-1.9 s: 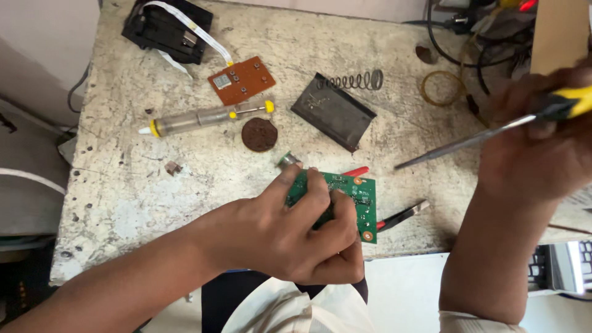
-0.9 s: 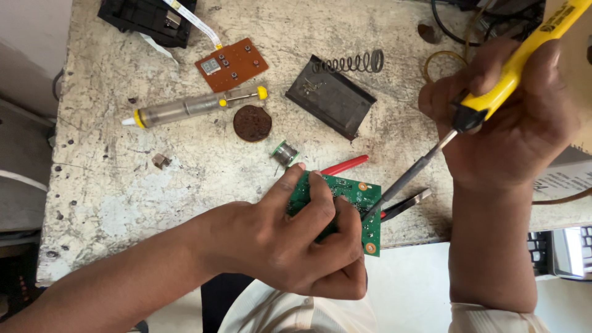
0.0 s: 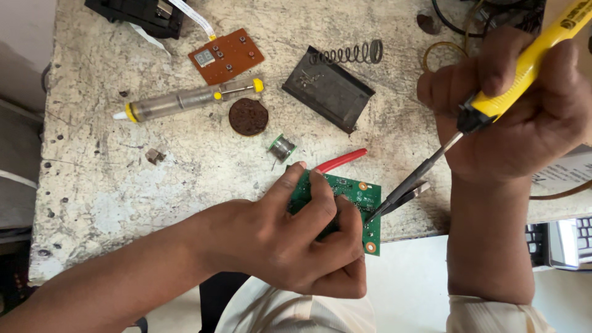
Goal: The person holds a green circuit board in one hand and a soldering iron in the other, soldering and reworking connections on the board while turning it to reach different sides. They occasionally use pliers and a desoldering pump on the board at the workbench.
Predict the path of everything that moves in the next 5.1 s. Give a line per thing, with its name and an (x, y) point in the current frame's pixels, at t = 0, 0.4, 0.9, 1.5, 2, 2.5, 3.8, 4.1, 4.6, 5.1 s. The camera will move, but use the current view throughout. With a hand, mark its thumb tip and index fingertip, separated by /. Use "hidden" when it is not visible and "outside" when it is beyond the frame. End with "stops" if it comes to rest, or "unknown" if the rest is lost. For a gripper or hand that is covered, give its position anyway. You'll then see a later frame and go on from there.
yellow-handled soldering iron: (473, 118) (470, 125) (463, 129) (459, 129) (455, 131) stops
green circuit board: (334, 212) (335, 216) (335, 219) (335, 223) stops
left hand: (356, 226)/(343, 233) (356, 231)/(343, 238) (360, 238)/(343, 242) (361, 240)/(343, 244) (360, 241)/(342, 246) (361, 244)/(341, 246) stops
right hand: (579, 49)/(497, 107) (579, 56)/(504, 104) (568, 59)/(484, 112) (560, 55)/(478, 106) (551, 60)/(474, 108) (548, 60)/(472, 109) (543, 64)/(468, 109) (544, 62)/(469, 107) (540, 63)/(468, 108) (539, 61)/(469, 109)

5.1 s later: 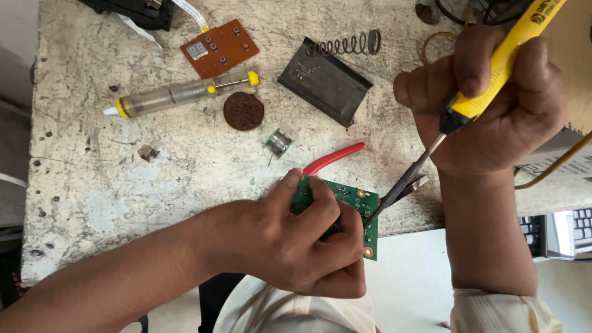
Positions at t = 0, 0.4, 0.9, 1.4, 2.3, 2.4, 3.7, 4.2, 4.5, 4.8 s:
yellow-handled soldering iron: (453, 120) (452, 120) (450, 119) (450, 118) (448, 118) (447, 118) (441, 118) (440, 118) (438, 118) (432, 115)
left hand: (361, 238)/(342, 238) (363, 240)/(340, 240) (357, 233)/(341, 235) (356, 231)/(340, 235) (360, 236)/(337, 237) (360, 237)/(338, 237) (356, 235)/(337, 240) (351, 234)/(333, 240) (352, 236)/(331, 240) (348, 234)/(327, 240)
right hand: (545, 45)/(471, 97) (546, 45)/(470, 96) (544, 45)/(467, 96) (546, 46)/(466, 93) (537, 47)/(464, 94) (539, 41)/(464, 94) (523, 42)/(455, 94) (517, 47)/(452, 97) (514, 43)/(450, 94) (510, 40)/(442, 93)

